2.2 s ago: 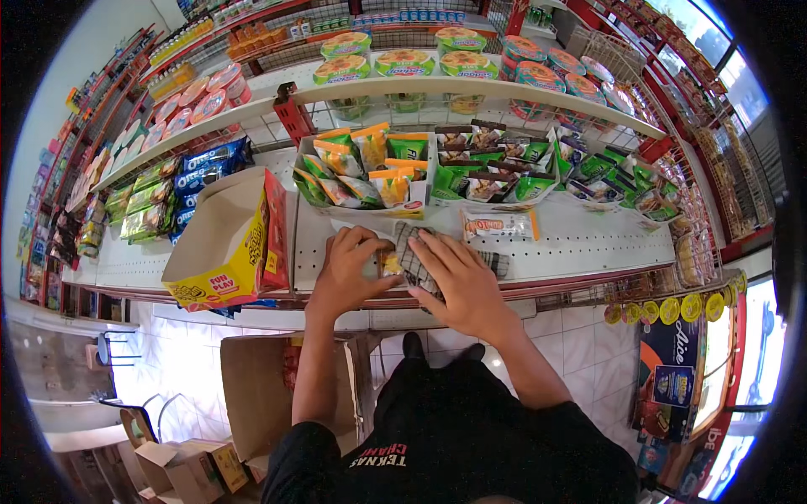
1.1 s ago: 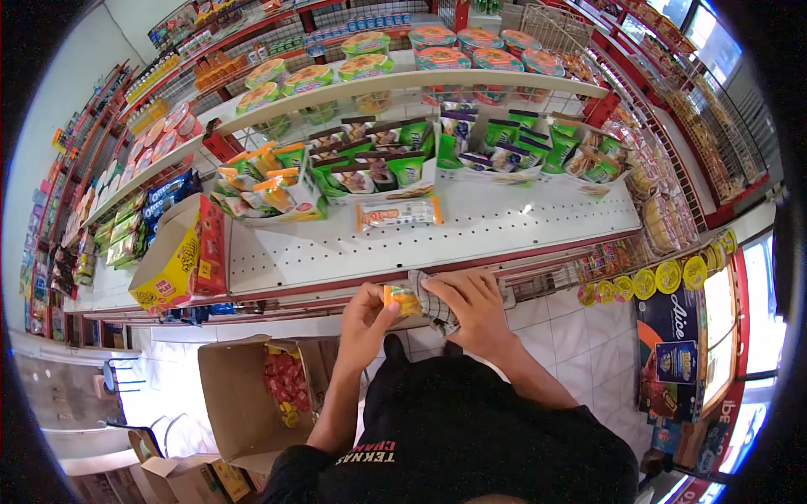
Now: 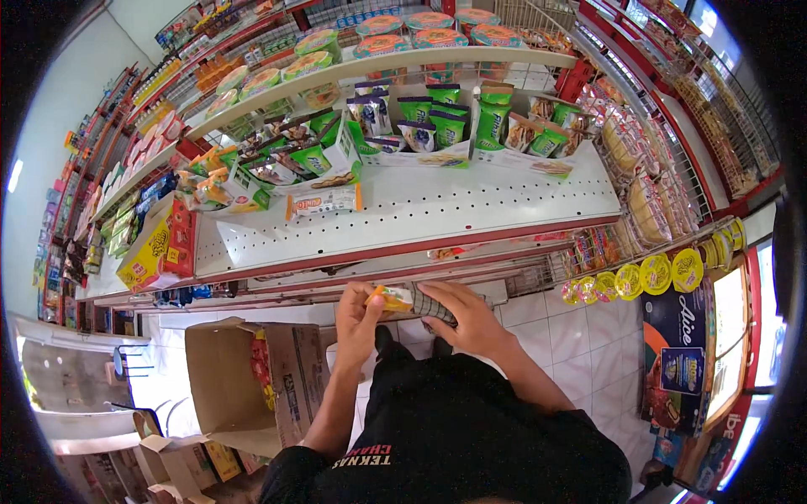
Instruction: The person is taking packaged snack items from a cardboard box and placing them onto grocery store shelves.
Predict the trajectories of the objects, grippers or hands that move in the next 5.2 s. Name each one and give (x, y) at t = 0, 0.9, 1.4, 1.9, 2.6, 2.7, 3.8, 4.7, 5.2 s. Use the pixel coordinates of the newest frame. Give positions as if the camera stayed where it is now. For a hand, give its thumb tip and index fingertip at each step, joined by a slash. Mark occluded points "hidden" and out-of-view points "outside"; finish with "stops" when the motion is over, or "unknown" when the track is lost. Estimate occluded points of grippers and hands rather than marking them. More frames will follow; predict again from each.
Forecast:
gray checkered cloth: (434, 304) (504, 300) (453, 296) (456, 305) (463, 306) (462, 306) (459, 302) (441, 331) (397, 324)
green, white and orange snack bar: (395, 299) (443, 292) hidden hidden (432, 302) (432, 302) (448, 305) (408, 306) (348, 297)
left hand: (379, 295)/(376, 294) (399, 293)/(403, 296) (435, 293)/(439, 291) (446, 299)/(448, 304) (410, 293)/(409, 300) (408, 293)/(408, 298) (445, 298)/(449, 298) (388, 290)/(391, 294) (331, 293)/(331, 279)
right hand: (427, 320)/(422, 282) (477, 300)/(491, 270) (443, 319)/(461, 273) (456, 321)/(458, 285) (459, 323)/(462, 288) (460, 325)/(463, 288) (459, 312)/(477, 273) (423, 320)/(431, 298) (385, 315)/(391, 293)

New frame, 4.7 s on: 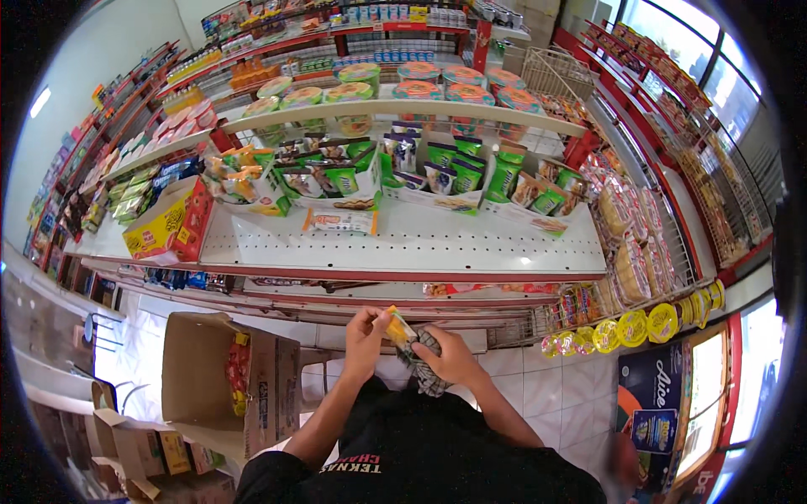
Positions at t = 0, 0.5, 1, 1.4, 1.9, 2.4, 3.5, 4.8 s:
gray checkered cloth: (426, 360) (388, 346) (298, 303) (269, 292) (244, 279) (248, 283) (229, 303) (280, 275)
green, white and orange snack bar: (400, 331) (344, 314) hidden hidden hidden (247, 291) (235, 264) (212, 211)
left hand: (384, 313)/(386, 318) (329, 307)/(330, 296) (291, 306)/(304, 286) (259, 300)/(280, 277) (235, 300)/(257, 271) (232, 297)/(249, 264) (228, 268)/(235, 260) (199, 220)/(196, 208)
right hand: (412, 347)/(421, 329) (378, 336)/(386, 317) (302, 318)/(296, 277) (277, 306)/(267, 266) (257, 298)/(241, 259) (250, 299)/(249, 262) (236, 315)/(230, 273) (271, 266)/(276, 226)

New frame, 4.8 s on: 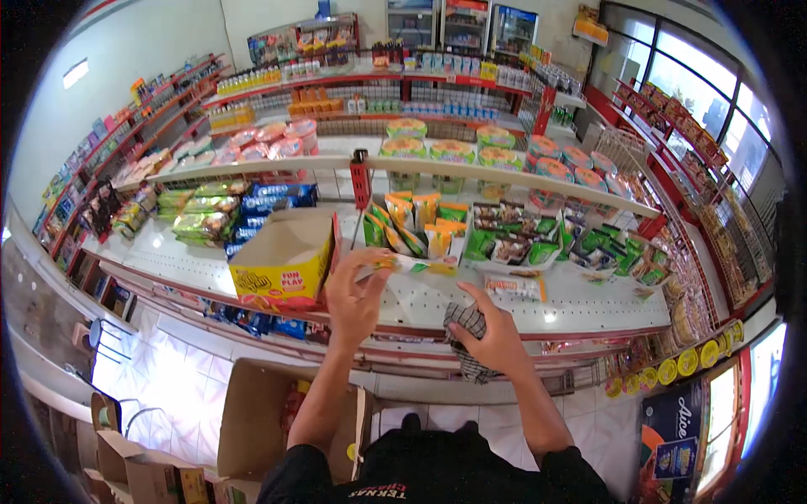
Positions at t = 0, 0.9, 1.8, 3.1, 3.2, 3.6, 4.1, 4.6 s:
gray checkered cloth: (468, 338) (449, 323) (488, 378) (491, 353) (486, 343) (485, 352) (482, 340) (495, 377)
green, white and orange snack bar: (514, 287) (514, 287) (514, 287) (472, 314) (472, 314) (471, 313) (456, 329) (441, 345)
left hand: (381, 270)/(374, 255) (416, 284)/(402, 261) (493, 369)/(479, 355) (471, 366)/(480, 337) (469, 374)/(478, 343) (439, 363)/(474, 331) (449, 361)/(460, 329) (440, 341)/(423, 320)
right hand: (455, 328)/(464, 287) (438, 323)/(455, 285) (494, 384)/(494, 368) (491, 403)/(493, 357) (489, 396)/(489, 350) (489, 391)/(487, 354) (489, 381)/(487, 347) (505, 388)/(497, 370)

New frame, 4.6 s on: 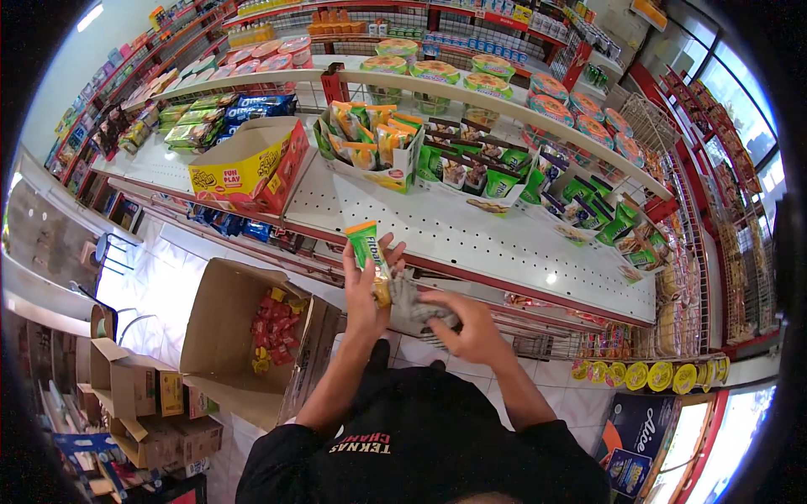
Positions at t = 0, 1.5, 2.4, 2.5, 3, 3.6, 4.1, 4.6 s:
gray checkered cloth: (422, 310) (432, 262) (469, 311) (477, 309) (469, 289) (425, 292) (402, 289) (380, 319)
green, white and orange snack bar: (371, 261) hidden (466, 275) (466, 280) (445, 287) (407, 277) (384, 273) (361, 269)
left hand: (367, 256)/(363, 233) (411, 289)/(418, 252) (439, 300)/(447, 246) (450, 294)/(452, 246) (438, 279)/(438, 276) (399, 273)/(400, 273) (377, 253)/(378, 249) (354, 234)/(356, 226)
right hand: (431, 326)/(425, 303) (424, 276)/(427, 250) (447, 311)/(468, 280) (455, 313)/(474, 285) (452, 309)/(467, 274) (413, 300)/(424, 266) (389, 289)/(400, 258) (355, 308)/(364, 278)

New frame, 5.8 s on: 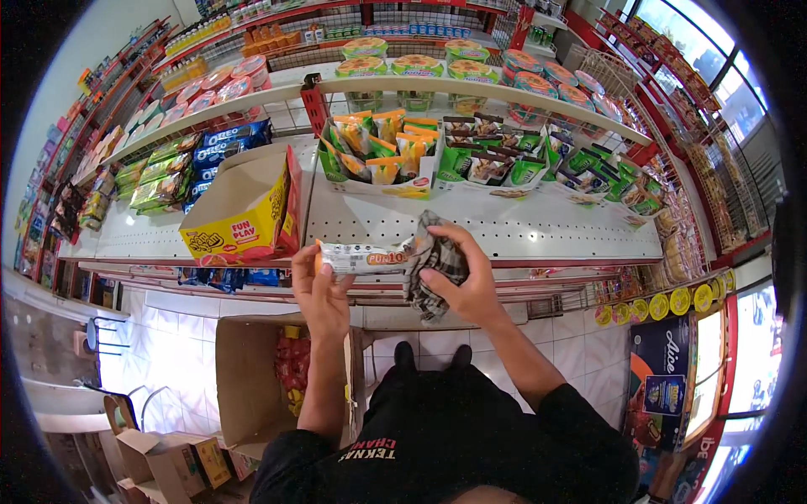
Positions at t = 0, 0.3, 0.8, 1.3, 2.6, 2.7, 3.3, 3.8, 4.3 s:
gray checkered cloth: (435, 265) (447, 278) (469, 283) (441, 295) (449, 235) (443, 232) (420, 227) (409, 224) (408, 218)
green, white and orange snack bar: (366, 257) (385, 267) (393, 282) (403, 276) (391, 191) (390, 178) (389, 149) (385, 157) hidden
left hand: (325, 265)/(312, 244) (349, 272)/(339, 254) (349, 290)/(344, 284) (396, 296)/(404, 289) (383, 200)/(373, 172) (378, 184)/(373, 159) (383, 164)/(391, 139) (393, 181)/(387, 142) (378, 215)/(358, 182)
right hand: (421, 276)/(427, 234) (434, 279)/(445, 251) (463, 301)/(457, 270) (451, 314)/(438, 267) (445, 259)/(446, 188) (441, 258)/(436, 184) (413, 243)/(415, 176) (402, 238)/(407, 183) (403, 239)/(415, 199)

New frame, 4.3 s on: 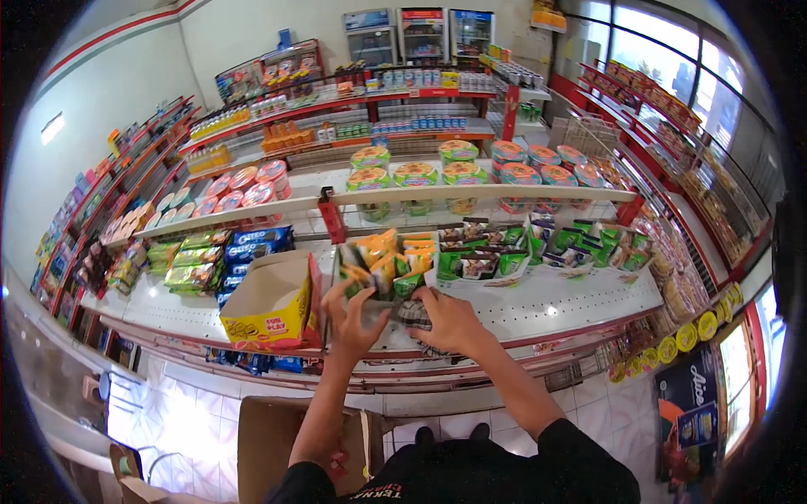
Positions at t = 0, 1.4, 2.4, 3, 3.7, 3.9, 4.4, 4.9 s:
gray checkered cloth: (414, 314) (474, 327) (510, 275) (533, 287) stops
display box of orange snack bars: (385, 267) (404, 280) (410, 272) (438, 273) stops
display box of brown and green snack bars: (482, 255) (482, 255) (462, 278) (491, 274) stops
display box of purple and green snack bars: (562, 247) (562, 247) (562, 247) (562, 247) (562, 247) (566, 243) (622, 259) (641, 246)
display box of green and tan snack bars: (623, 249) (623, 249) (623, 249) (623, 249) (625, 253) (633, 259) (644, 261) (663, 249)
left hand: (388, 312)/(369, 286) (407, 327)/(367, 297) (405, 318)/(388, 280) (444, 330)/(420, 294) (584, 303)/(575, 268) (585, 288)/(573, 265) (610, 304)/(599, 292) (630, 293)/(621, 272)
right hand: (410, 332)/(419, 297) (458, 310)/(476, 277) (503, 283)/(517, 255) (478, 322)/(514, 281) (596, 281)/(610, 263) (611, 290)/(625, 278) (637, 296)/(643, 280) (644, 284)/(657, 264)

